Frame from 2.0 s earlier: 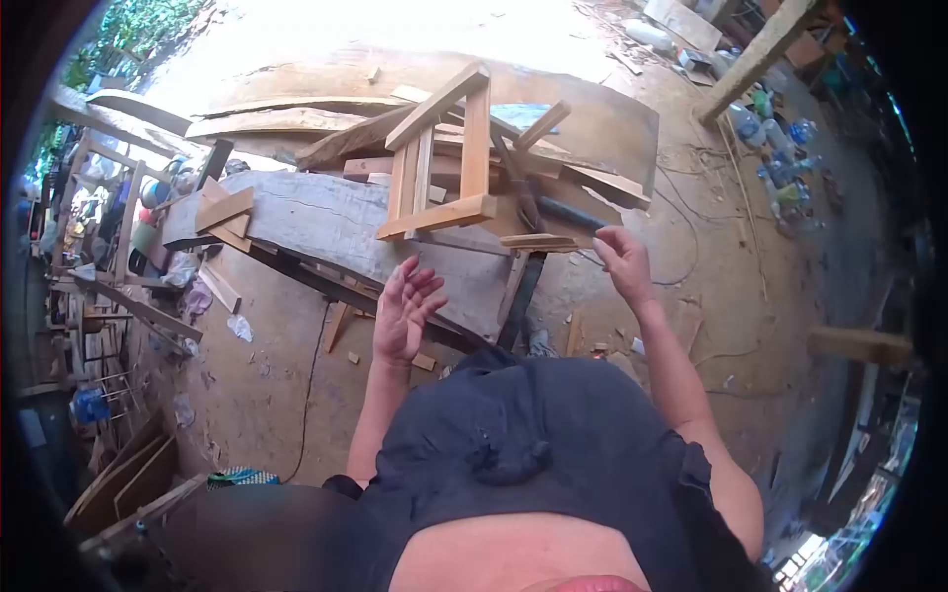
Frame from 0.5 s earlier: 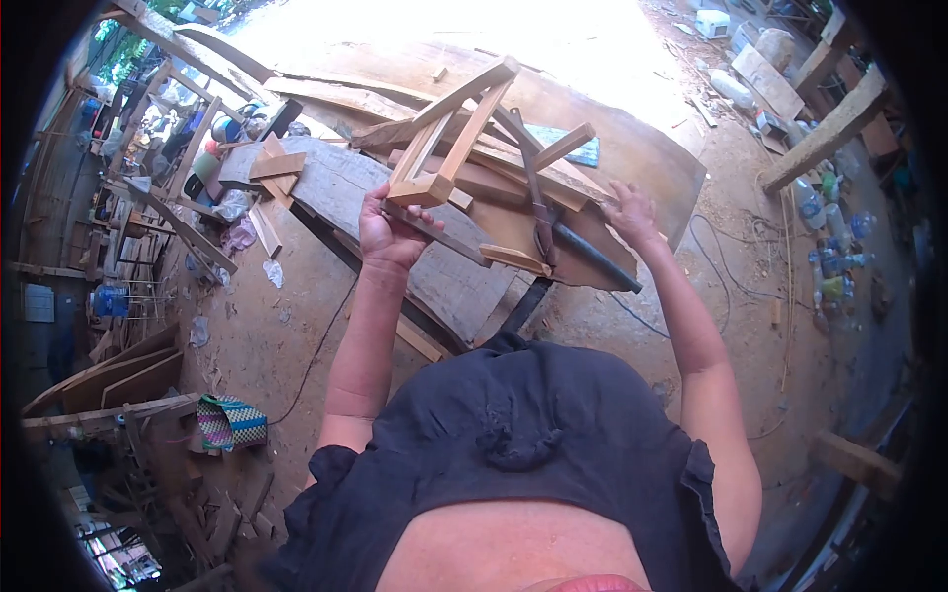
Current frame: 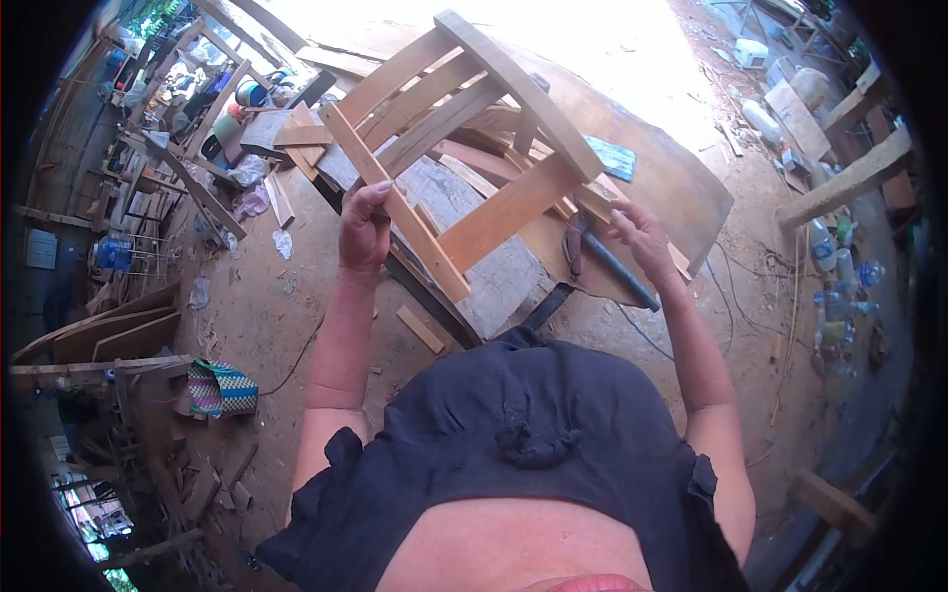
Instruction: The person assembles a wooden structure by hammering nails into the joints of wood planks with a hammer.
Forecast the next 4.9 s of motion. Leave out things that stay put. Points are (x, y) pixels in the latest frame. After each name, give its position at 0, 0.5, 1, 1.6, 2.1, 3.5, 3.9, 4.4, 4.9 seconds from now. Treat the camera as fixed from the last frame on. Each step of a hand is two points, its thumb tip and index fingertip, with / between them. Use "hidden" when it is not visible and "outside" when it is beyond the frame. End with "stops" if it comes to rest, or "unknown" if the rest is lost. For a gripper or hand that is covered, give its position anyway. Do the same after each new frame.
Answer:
small wooden slatted chair frame: (452, 155) (478, 191) (481, 192) (484, 197) (435, 203) (363, 222) (360, 227) (352, 227) (349, 220)
left hand: (375, 186)/(392, 179) (391, 206)/(415, 198) (402, 205)/(421, 194) (402, 204)/(414, 175) (368, 174)/(379, 163) (329, 170)/(341, 164) (331, 172)/(346, 162) (293, 221)/(304, 192) (314, 212)/(310, 173)
right hand: (612, 215)/(611, 205) (539, 246)/(549, 200) (553, 214)/(551, 206) (548, 248)/(556, 210) (515, 274)/(527, 218) (465, 261)/(470, 235) (461, 282)/(466, 249) (461, 281)/(466, 251) (465, 277)/(471, 244)

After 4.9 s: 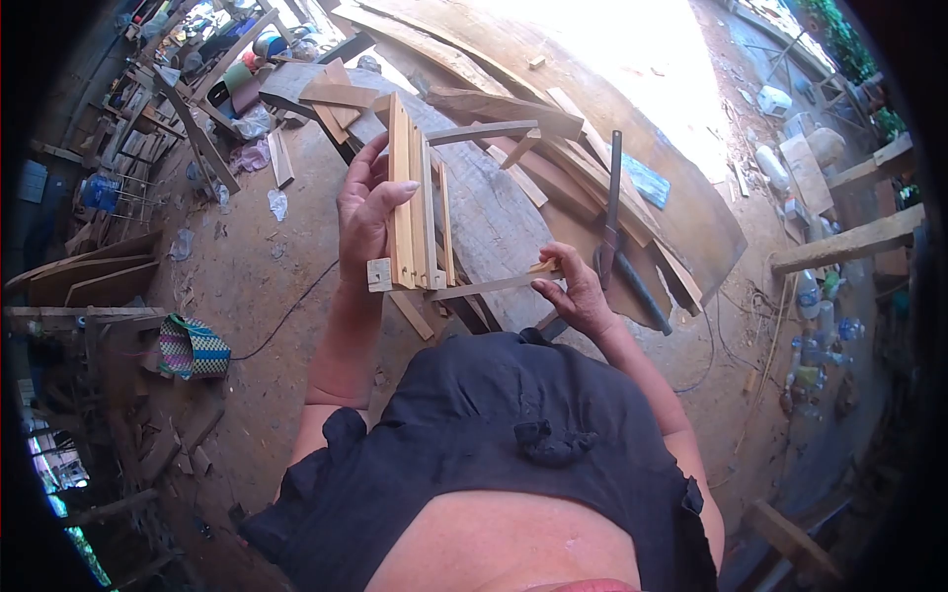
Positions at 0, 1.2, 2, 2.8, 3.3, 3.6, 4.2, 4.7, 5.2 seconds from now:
small wooden slatted chair frame: (431, 201) (442, 208) (433, 203) (423, 195) (401, 187) (387, 188) (400, 189) (423, 203) (408, 190)
left hand: (409, 185)/(398, 138) (428, 180)/(417, 135) (417, 181)/(406, 135) (394, 152)/(399, 115) (349, 131)/(371, 98) (331, 130)/(353, 99) (348, 125)/(365, 99) (393, 151)/(391, 118) (344, 125)/(364, 99)
right hand: (535, 283)/(546, 252) (552, 288)/(553, 242) (519, 151)/(528, 130) (521, 165)/(534, 140) (514, 130)/(518, 122) (525, 136)/(530, 117) (555, 237)/(522, 226) (577, 253)/(540, 250) (569, 247)/(538, 232)

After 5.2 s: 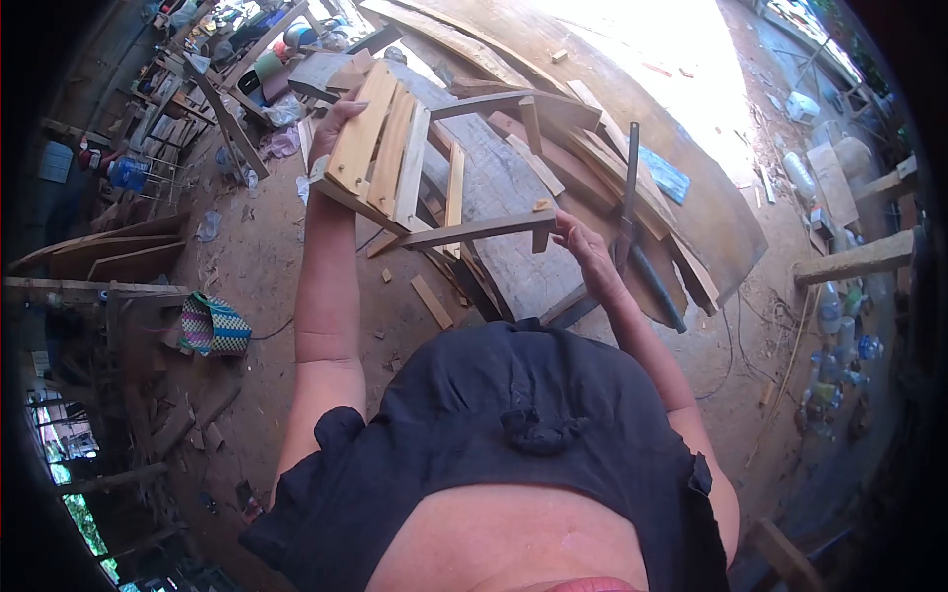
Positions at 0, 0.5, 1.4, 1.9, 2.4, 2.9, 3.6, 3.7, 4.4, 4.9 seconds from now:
small wooden slatted chair frame: (418, 166) (425, 186) (463, 234) (468, 242) (473, 243) (479, 222) (487, 215) (487, 216) (489, 212) (493, 211)
long metal file with dark handle: (628, 200) (628, 200) (627, 206) (571, 239) (562, 253) (570, 249) (563, 189) (562, 190) (561, 193) (554, 186)
left hand: (358, 104)/(379, 82) (318, 165)/(358, 143) (371, 262)/(396, 238) (371, 270)/(404, 251) (407, 257)/(383, 246) (514, 202)/(491, 166) (514, 160)/(499, 153) (516, 160)/(502, 153) (520, 157)/(515, 146) (521, 159)/(515, 145)
right hand: (573, 226)/(546, 214) (666, 286)/(664, 277) (617, 250)/(622, 246) (580, 302)/(578, 307) (572, 307)/(573, 315) (583, 304)/(583, 311) (585, 222)/(589, 217) (581, 218)/(586, 213) (571, 211)/(576, 205) (573, 214)/(578, 212)

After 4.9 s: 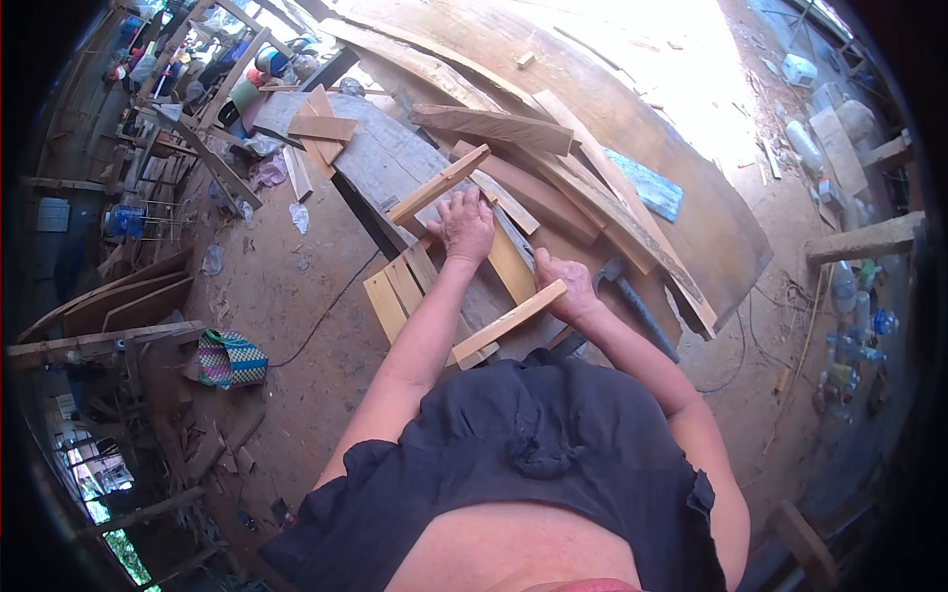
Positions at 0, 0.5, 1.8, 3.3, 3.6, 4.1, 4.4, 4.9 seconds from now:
long metal file with dark handle: (518, 240) (529, 253) (527, 256) (518, 247) (503, 223) stops
right hand: (542, 269)/(547, 266) (548, 290)/(555, 281) (550, 285)/(553, 280) (542, 275)/(547, 275) (528, 251)/(532, 251) (524, 248)/(530, 248) (532, 254)/(538, 254) (524, 245)/(532, 245)

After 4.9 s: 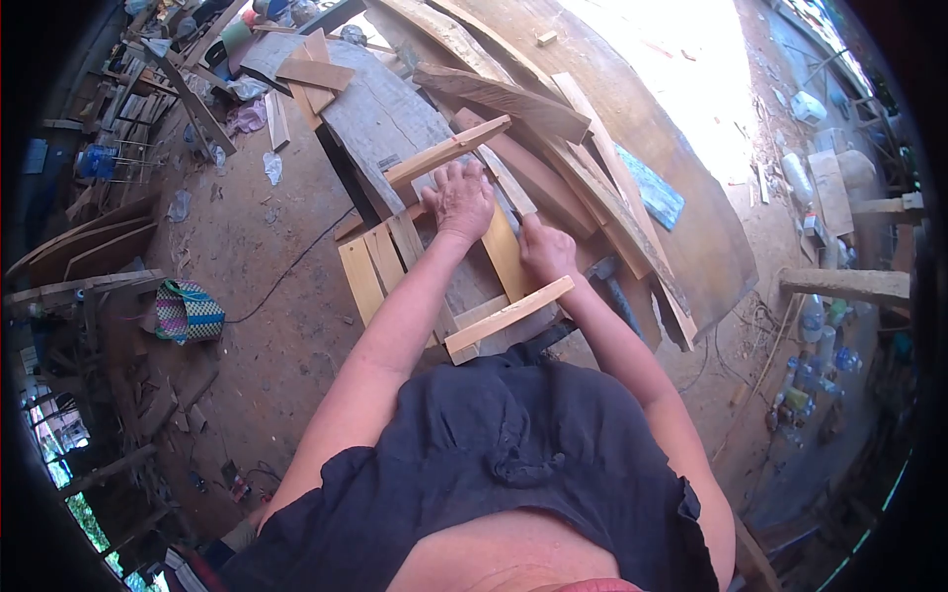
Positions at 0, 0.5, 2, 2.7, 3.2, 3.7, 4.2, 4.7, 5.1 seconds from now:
long metal file with dark handle: (507, 203) (517, 222) (524, 236) (504, 200) (506, 205) (513, 220) (524, 240) (529, 241) (518, 225)
right hand: (522, 231)/(530, 232) (539, 253)/(545, 255) (543, 269)/(545, 264) (524, 230)/(527, 228) (528, 238)/(531, 236) (535, 256)/(540, 254) (540, 267)/(545, 264) (548, 272)/(550, 269) (540, 251)/(542, 251)

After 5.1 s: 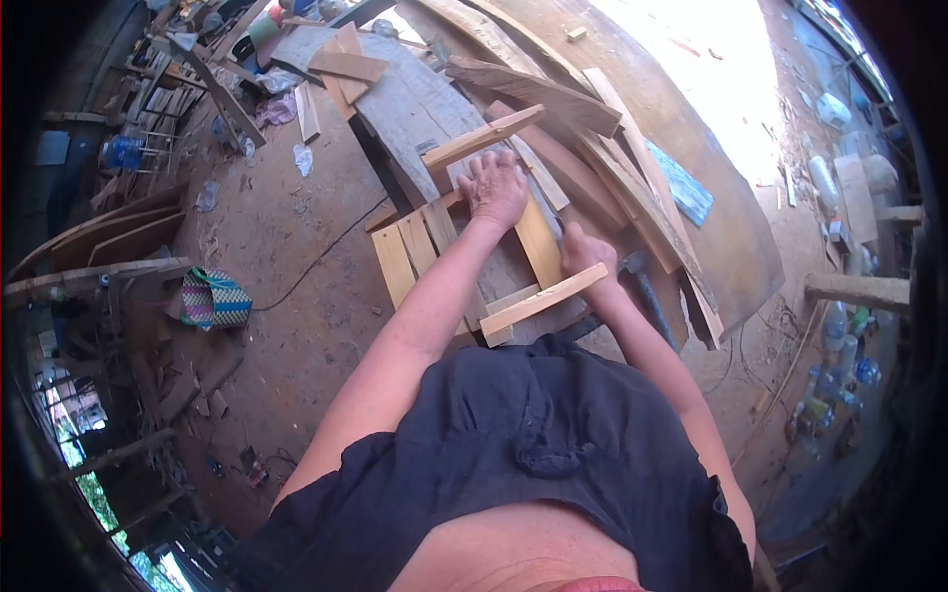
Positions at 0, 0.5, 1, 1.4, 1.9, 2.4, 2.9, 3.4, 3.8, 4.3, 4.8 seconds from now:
long metal file with dark handle: (551, 215) (559, 235) (560, 233) (558, 227) (563, 233) (562, 233) (557, 221) (553, 212) (561, 226) (561, 218) (556, 213)
right hand: (572, 241)/(574, 241) (575, 255)/(580, 256) (577, 260)/(582, 261) (575, 252)/(579, 253) (579, 259)/(582, 256) (581, 264)/(582, 261) (578, 253)/(580, 250) (572, 244)/(573, 239) (579, 256)/(584, 251) (579, 259)/(580, 252) (576, 251)/(578, 244)

